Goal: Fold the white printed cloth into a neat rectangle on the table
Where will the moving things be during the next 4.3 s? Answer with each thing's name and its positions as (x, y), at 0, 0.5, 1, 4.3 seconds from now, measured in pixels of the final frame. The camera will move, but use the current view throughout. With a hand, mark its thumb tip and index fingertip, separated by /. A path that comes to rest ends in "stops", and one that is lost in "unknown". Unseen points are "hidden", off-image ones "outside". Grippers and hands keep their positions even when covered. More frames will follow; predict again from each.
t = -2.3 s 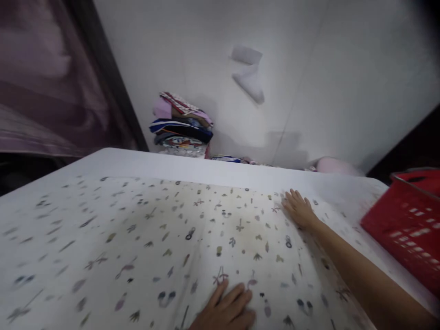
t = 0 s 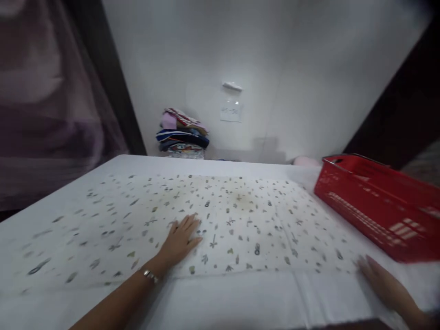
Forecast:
white printed cloth: (189, 220) (192, 208) (202, 206) (206, 221)
left hand: (201, 238)/(201, 221) (208, 257)/(211, 239) unknown

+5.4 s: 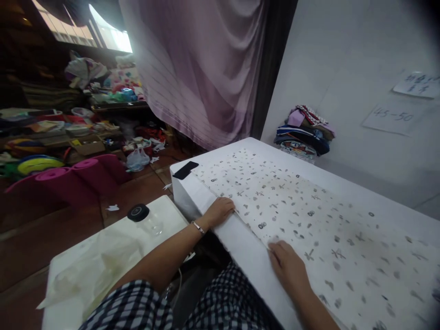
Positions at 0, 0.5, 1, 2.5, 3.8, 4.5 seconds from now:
white printed cloth: (299, 209) (295, 204) (294, 202) (312, 212) (342, 245) outside
left hand: (233, 209)/(235, 210) (216, 192)/(219, 194) (210, 187)/(209, 191) (231, 163)/(230, 158) (240, 195)/(247, 189) (318, 254)/(335, 256)

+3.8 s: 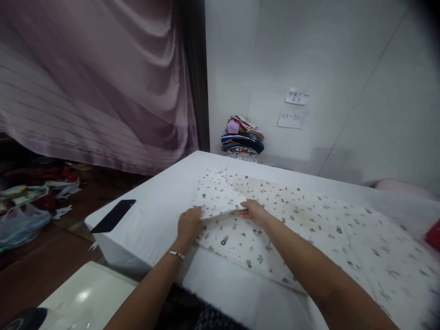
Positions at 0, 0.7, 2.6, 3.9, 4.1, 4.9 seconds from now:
white printed cloth: (289, 227) (347, 233) (337, 241) (346, 243) stops
left hand: (197, 220)/(203, 210) (276, 246)/(287, 240) (275, 251)/(282, 243) (303, 253)/(296, 259) (304, 252)/(297, 258) (294, 276)/(294, 280)
right hand: (240, 204)/(238, 203) outside outside (386, 304)/(377, 299) (379, 300)/(370, 297) (387, 322)/(369, 309)

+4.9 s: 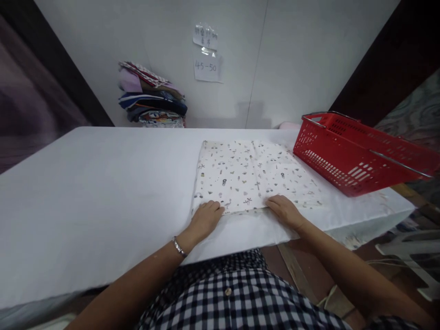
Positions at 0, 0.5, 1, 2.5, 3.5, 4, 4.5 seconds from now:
white printed cloth: (249, 174) (249, 174) (250, 175) (248, 176) (236, 173) (198, 172) (174, 65)
left hand: (219, 213)/(221, 216) (210, 214)/(214, 213) (191, 221)/(197, 220) (203, 203)/(191, 191) (162, 184)/(154, 169) (52, 117)/(54, 114) unknown

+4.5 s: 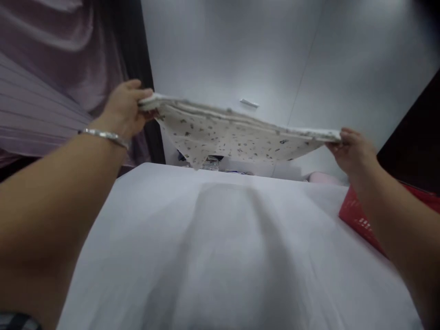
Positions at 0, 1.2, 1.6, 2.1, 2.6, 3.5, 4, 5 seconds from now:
white printed cloth: (234, 133) (233, 223) stops
right hand: (338, 135)/(341, 131) (307, 266)/(305, 266) (271, 278)/(264, 270) (268, 266)/(263, 265) (269, 266)/(262, 265) (268, 266)/(262, 262) (267, 262)/(262, 260) (267, 261)/(262, 259)

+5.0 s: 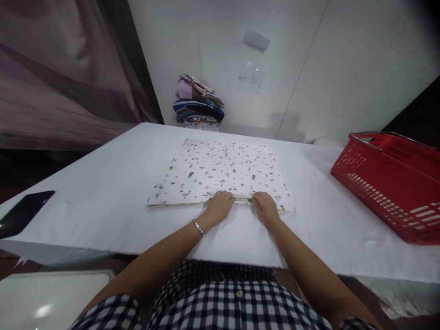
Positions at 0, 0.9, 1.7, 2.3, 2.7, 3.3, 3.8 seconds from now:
left hand: (229, 202)/(231, 206) (229, 207)/(232, 208) (192, 207)/(195, 206) (162, 209)/(168, 207) (155, 215)/(163, 214) (186, 211)/(188, 212) (202, 207)/(203, 209)
right hand: (254, 199)/(250, 199) (251, 208)/(248, 204) (252, 208)/(251, 205) (252, 208)/(250, 204) (249, 209)/(247, 204) (220, 212)/(219, 209) (217, 207)/(217, 206)

